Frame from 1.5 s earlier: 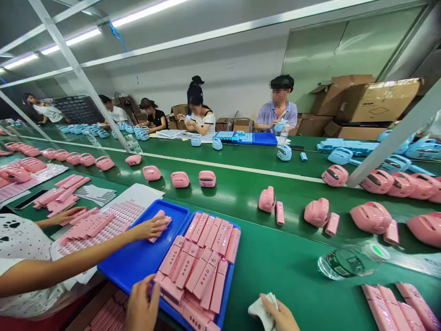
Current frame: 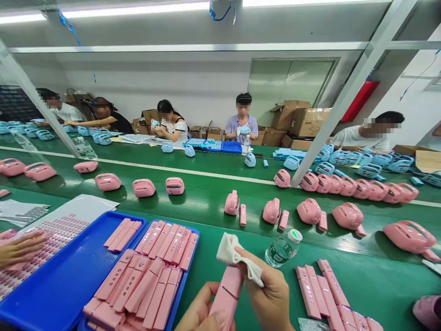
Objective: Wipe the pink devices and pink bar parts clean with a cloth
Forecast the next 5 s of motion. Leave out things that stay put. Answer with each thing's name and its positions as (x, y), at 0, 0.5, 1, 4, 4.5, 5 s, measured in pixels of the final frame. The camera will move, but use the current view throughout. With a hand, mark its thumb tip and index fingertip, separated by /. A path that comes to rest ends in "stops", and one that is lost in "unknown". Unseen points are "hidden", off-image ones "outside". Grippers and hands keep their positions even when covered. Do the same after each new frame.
white cloth: (238, 257) (226, 256) (282, 260) (265, 243) (239, 266) (207, 296)
pink bar part: hidden (219, 298) (213, 276) (219, 278) (214, 276) (216, 255)
right hand: (239, 267)/(235, 251) (232, 281)/(223, 252) (294, 253)/(285, 243) (273, 237)/(267, 225) unknown

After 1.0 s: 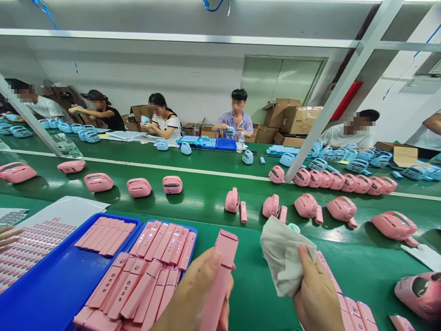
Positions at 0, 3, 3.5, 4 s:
white cloth: (284, 256) (269, 240) (245, 266) (213, 300)
pink bar part: (219, 279) (227, 281) (220, 278) (219, 256)
left hand: (217, 251)/(232, 273) (227, 259)/(240, 280) (223, 249)/(246, 298) (212, 239)/(232, 261)
right hand: (295, 248)/(285, 239) (278, 233)/(270, 221) unknown

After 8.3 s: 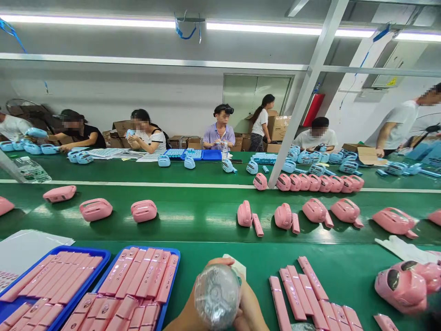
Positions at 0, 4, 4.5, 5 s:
white cloth: (236, 268) (234, 259) (215, 263) (176, 316)
clear plastic bottle: (217, 294) (244, 258) stops
left hand: (236, 309)/(227, 260) outside/(187, 282) unknown
right hand: (232, 265)/(224, 267) (240, 267)/(217, 265) (224, 261)/(214, 290) outside/(175, 307)

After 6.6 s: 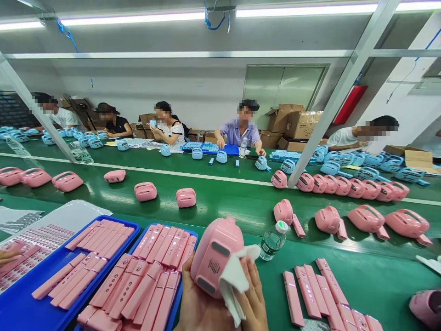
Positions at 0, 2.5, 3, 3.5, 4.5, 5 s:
white cloth: (236, 279) hidden hidden (241, 239) (258, 257) (278, 268)
pink device with handle: (217, 257) (229, 200) (239, 207) stops
pink device with handle: (186, 198) (186, 198) (197, 196) (209, 219) (226, 280) (241, 273)
left hand: (206, 254)/(235, 252) (232, 214)/(226, 207) (198, 194)/(195, 190) (205, 209)/(206, 211) (227, 249)/(219, 248) (219, 261)/(219, 228)

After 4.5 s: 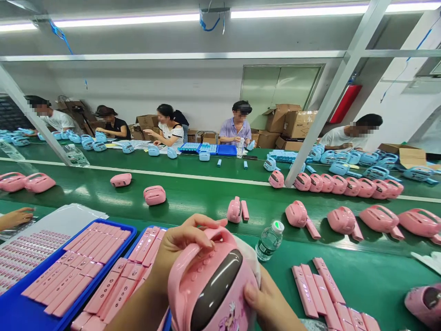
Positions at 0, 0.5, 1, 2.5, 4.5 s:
white cloth: (251, 260) (271, 271) (249, 233) (241, 264) (272, 253)
pink device with handle: (215, 285) (230, 278) (236, 291) (224, 276) (229, 275)
left hand: (217, 253)/(209, 253) (210, 265)/(212, 232) (205, 262)/(228, 253) (234, 307)/(219, 232) (213, 279)/(220, 245)
right hand: (250, 285)/(223, 243) (254, 305)/(235, 246) outside/(244, 243) (248, 289)/(231, 266) (259, 257)/(248, 240)

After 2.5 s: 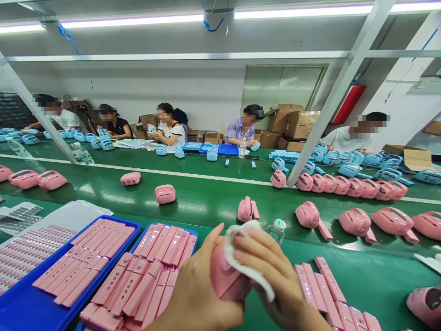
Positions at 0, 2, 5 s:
white cloth: (247, 256) (276, 247) hidden
pink device with handle: (229, 268) (234, 265) (220, 205)
pink device with handle: (165, 194) (165, 194) (189, 205)
left hand: (239, 296)/(224, 227) (220, 269)/(225, 239) (187, 193)/(189, 194)
right hand: (253, 279)/(237, 257) (263, 250)/(252, 235) unknown

